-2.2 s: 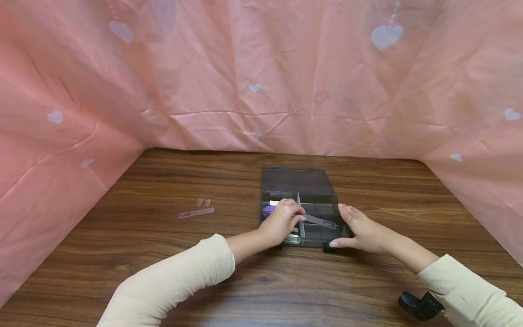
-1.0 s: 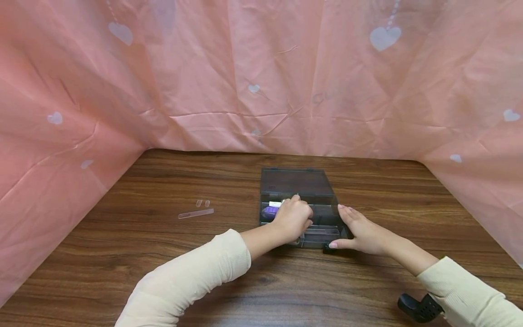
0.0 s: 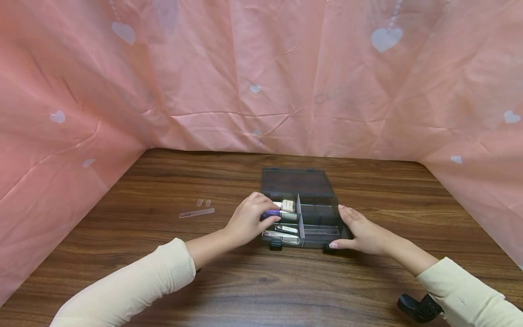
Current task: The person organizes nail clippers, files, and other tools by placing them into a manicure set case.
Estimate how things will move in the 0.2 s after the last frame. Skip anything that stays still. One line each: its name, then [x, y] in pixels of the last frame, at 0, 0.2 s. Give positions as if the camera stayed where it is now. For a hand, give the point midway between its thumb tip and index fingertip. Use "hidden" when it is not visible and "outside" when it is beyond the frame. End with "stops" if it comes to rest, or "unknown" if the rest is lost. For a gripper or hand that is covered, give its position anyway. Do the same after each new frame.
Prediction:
left hand: [284, 214] [270, 215]

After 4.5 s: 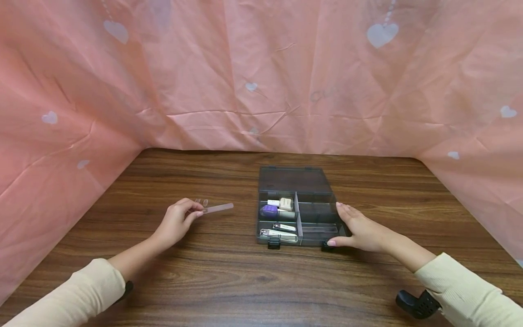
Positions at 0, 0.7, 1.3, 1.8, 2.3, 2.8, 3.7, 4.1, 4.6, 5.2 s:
translucent glass nail file: [216, 209] [246, 216] [276, 219] [300, 222] [315, 226] [319, 231] stops
left hand: [207, 212] [237, 219] [266, 220] [290, 221] [306, 223] [318, 228] [308, 217] [284, 209] [249, 205] [214, 207]

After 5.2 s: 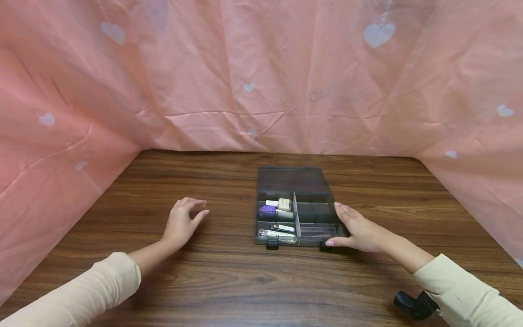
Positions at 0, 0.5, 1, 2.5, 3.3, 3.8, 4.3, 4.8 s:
clear artificial nail tip: [203, 203] [203, 203] [203, 203] [206, 202] [208, 203] [219, 200] [234, 196] [261, 194]
left hand: [212, 208] [206, 210] [209, 208] [211, 205] [213, 206] [223, 202] [238, 198] [263, 196]

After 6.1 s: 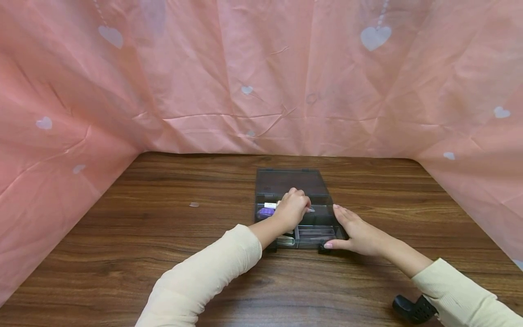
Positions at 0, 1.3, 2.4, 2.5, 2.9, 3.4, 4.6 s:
left hand: [314, 210] [286, 202] [231, 207] [226, 207] [205, 202] [199, 204] [199, 201]

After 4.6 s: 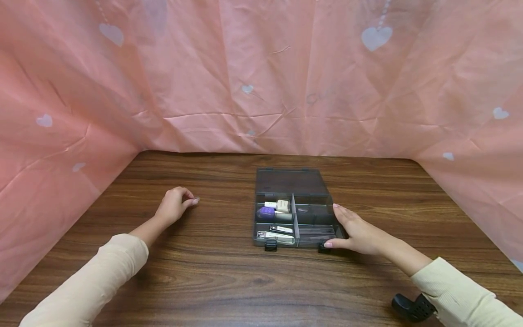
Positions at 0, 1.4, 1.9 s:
clear artificial nail tip: [196, 200] [232, 198] [245, 196]
left hand: [199, 200] [235, 200] [248, 199]

